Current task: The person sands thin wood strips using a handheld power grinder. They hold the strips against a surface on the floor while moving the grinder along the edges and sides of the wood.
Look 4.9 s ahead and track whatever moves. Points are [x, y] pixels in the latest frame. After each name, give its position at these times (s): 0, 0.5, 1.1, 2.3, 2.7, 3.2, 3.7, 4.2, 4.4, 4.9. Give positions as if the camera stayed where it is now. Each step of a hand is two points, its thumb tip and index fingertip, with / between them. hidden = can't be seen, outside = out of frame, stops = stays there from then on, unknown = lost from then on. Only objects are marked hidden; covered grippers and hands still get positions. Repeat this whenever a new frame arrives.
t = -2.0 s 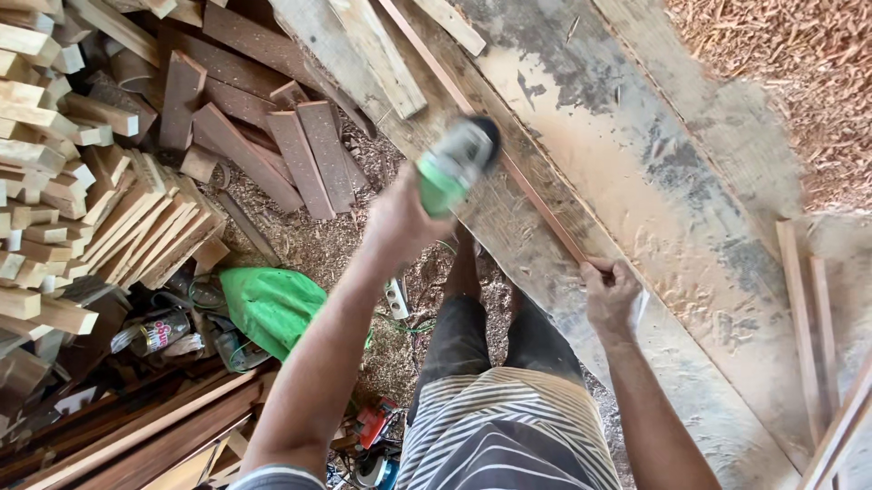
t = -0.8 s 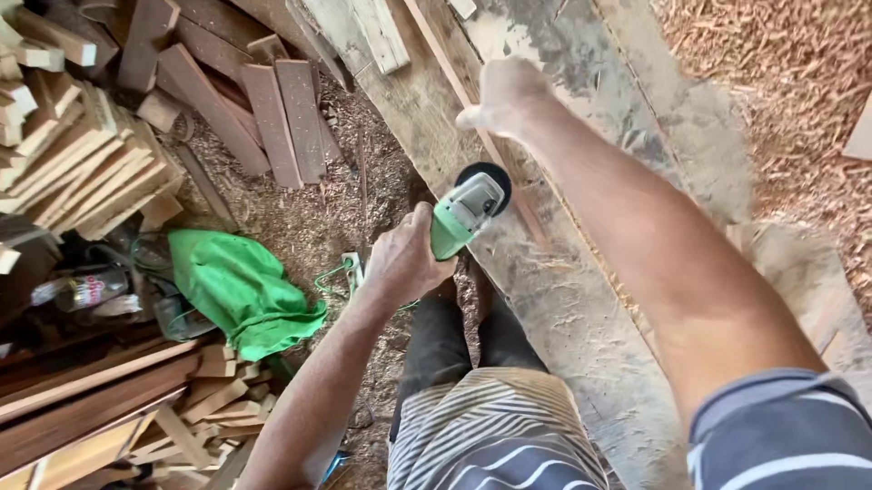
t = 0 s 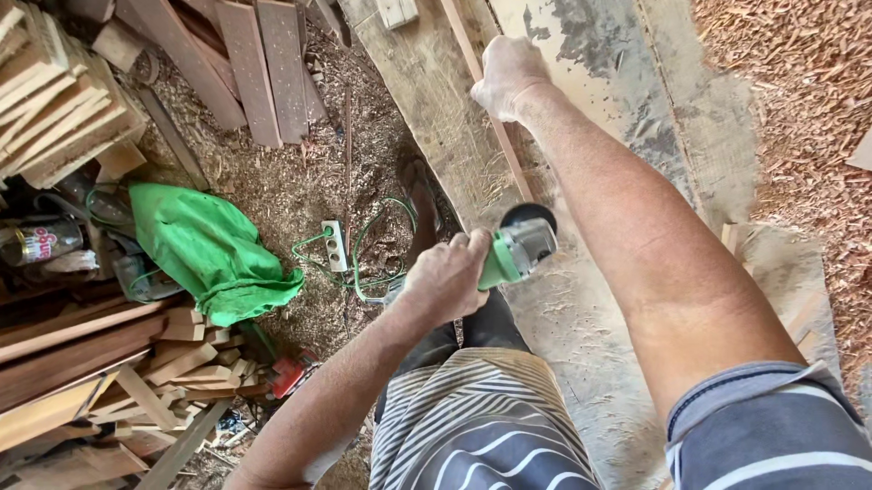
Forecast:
green and silver angle grinder: [500, 260] [494, 320] [383, 245] [426, 156] [460, 237] [412, 106] [452, 182] [493, 303] [479, 297] [451, 194]
thin reddish wood strip: [480, 79] [480, 80] [496, 126] [503, 222] [504, 227] [503, 215] [503, 219] [505, 216] [510, 213] [509, 208]
left hand: [483, 290]/[479, 234] [496, 356]/[480, 304] [403, 286]/[368, 254] [416, 204]/[402, 151] [440, 271]/[443, 223] [415, 156]/[386, 89] [433, 226]/[433, 157] [467, 329]/[473, 284] [471, 335]/[470, 290] [445, 240]/[431, 188]
right hand: [486, 92]/[488, 93] [483, 101]/[499, 104] [548, 307]/[549, 305] [553, 367]/[546, 381] [553, 366]/[545, 379] [556, 366]/[548, 376] [556, 367]/[546, 378] [554, 365]/[548, 380] [560, 363]/[552, 378] [556, 356]/[549, 364]

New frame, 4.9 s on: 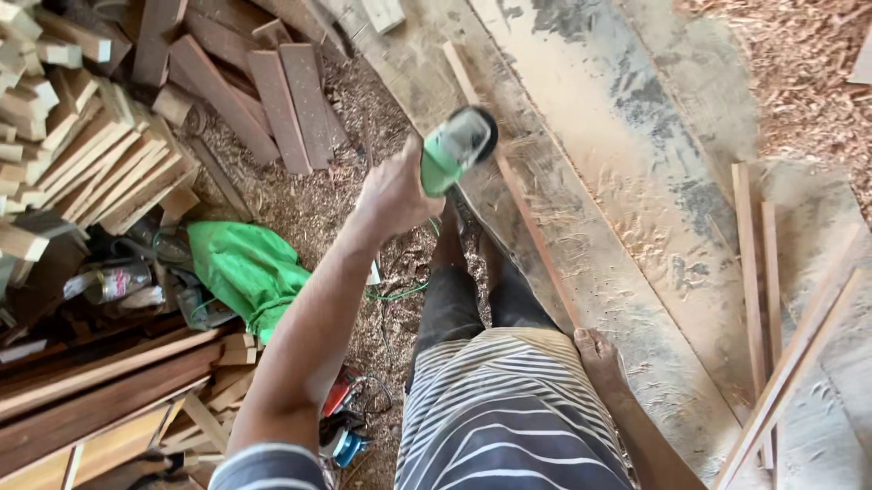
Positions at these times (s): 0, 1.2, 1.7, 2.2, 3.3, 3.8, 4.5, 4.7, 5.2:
green and silver angle grinder: [441, 162] [331, 94] [356, 1] [407, 57] [424, 144] [466, 169] [515, 250] [462, 241] [340, 179]
thin reddish wood strip: [515, 191] outside [447, 32] [475, 75] [435, 13] [451, 37] [447, 39] [443, 26] [443, 26]
left hand: [441, 204]/[424, 160] [348, 134]/[321, 104] [367, 43]/[341, 4] [407, 98]/[390, 54] [424, 178]/[404, 140] [456, 205]/[442, 154] [498, 273]/[496, 230] [466, 283]/[450, 248] [392, 186]/[346, 157]
right hand: [580, 328]/[576, 339] [518, 155]/[528, 152] [545, 202]/[555, 195] [547, 199]/[554, 195] [428, 24]/[477, 14] [452, 44]/[451, 49] [439, 43]/[449, 39] [452, 22]/[481, 26] [420, 293]/[411, 307]

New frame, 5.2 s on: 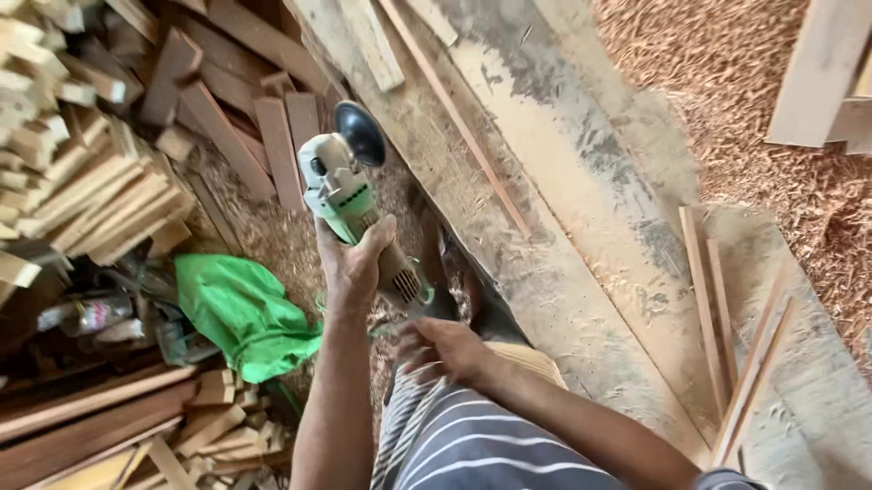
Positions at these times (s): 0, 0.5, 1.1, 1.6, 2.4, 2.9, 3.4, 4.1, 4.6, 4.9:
green and silver angle grinder: [354, 218] [351, 228] [250, 229] [248, 197] [552, 280] hidden hidden [591, 393] [549, 387] [556, 399]
thin reddish wood strip: [444, 99] [444, 99] [433, 87] [515, 134] outside outside outside stops
thin pale wood strip: [756, 384] [756, 384] [756, 384] [756, 384] [756, 384] [756, 384] [756, 384] [756, 384] [708, 409] [762, 422]
left hand: [398, 225]/[359, 200] [377, 227]/[359, 215] [274, 223]/[260, 222] [273, 197]/[262, 185] [555, 293]/[570, 289] unknown
right hand: [416, 321]/[406, 334] [429, 309]/[402, 311] [503, 202]/[515, 198] [530, 305]/[511, 299] [761, 482]/[767, 467] outside [673, 423]/[655, 394] [629, 461]/[614, 413] outside outside

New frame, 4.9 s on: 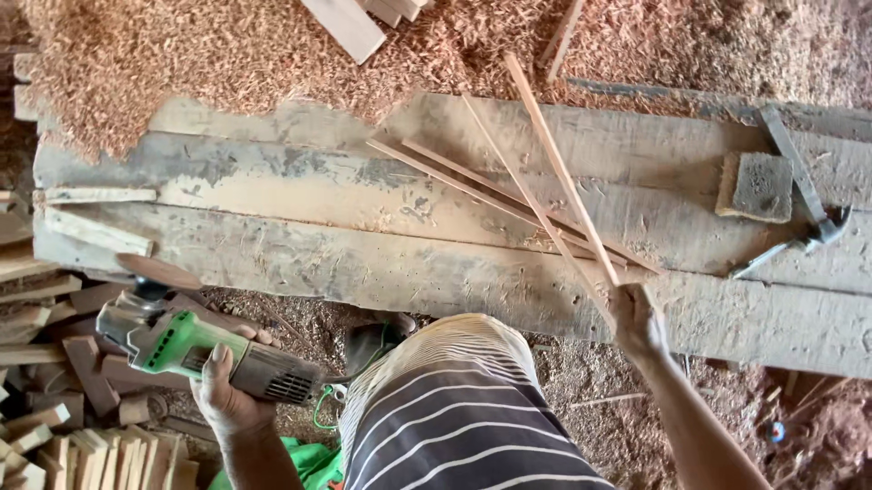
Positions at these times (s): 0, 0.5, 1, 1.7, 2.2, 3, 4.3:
green and silver angle grinder: [198, 346] [145, 440] [164, 483] [162, 457] [114, 443] outside [98, 343]
thin pale wood strip: [576, 207] [349, 240] [346, 254] [326, 259] [324, 251] [274, 263] [311, 260]
left hand: [224, 351]/[216, 322] [170, 426]/[177, 413] [183, 466]/[199, 452] [181, 440]/[199, 429] [136, 430]/[149, 418] outside/[31, 362] [123, 329]/[104, 338]
right hand: [615, 293]/[611, 300] [399, 283]/[397, 277] [376, 282]/[374, 284] [365, 291]/[358, 272] [394, 282]/[397, 272] [319, 310]/[324, 299] [415, 284]/[416, 274]

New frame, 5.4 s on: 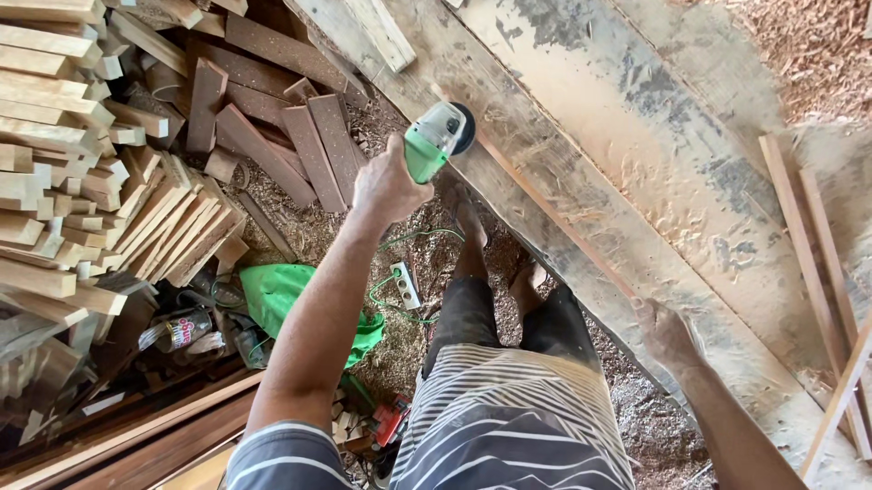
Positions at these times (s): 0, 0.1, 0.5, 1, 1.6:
green and silver angle grinder: [424, 154] [438, 166] [507, 233] [405, 121] [460, 169]
thin pale wood strip: [540, 199] [539, 200] [553, 212] [534, 196] [538, 196]
left hand: [427, 186]/[405, 148] [437, 197]/[418, 160] [500, 265]/[485, 225] [431, 154]/[400, 133] [456, 206]/[437, 167]

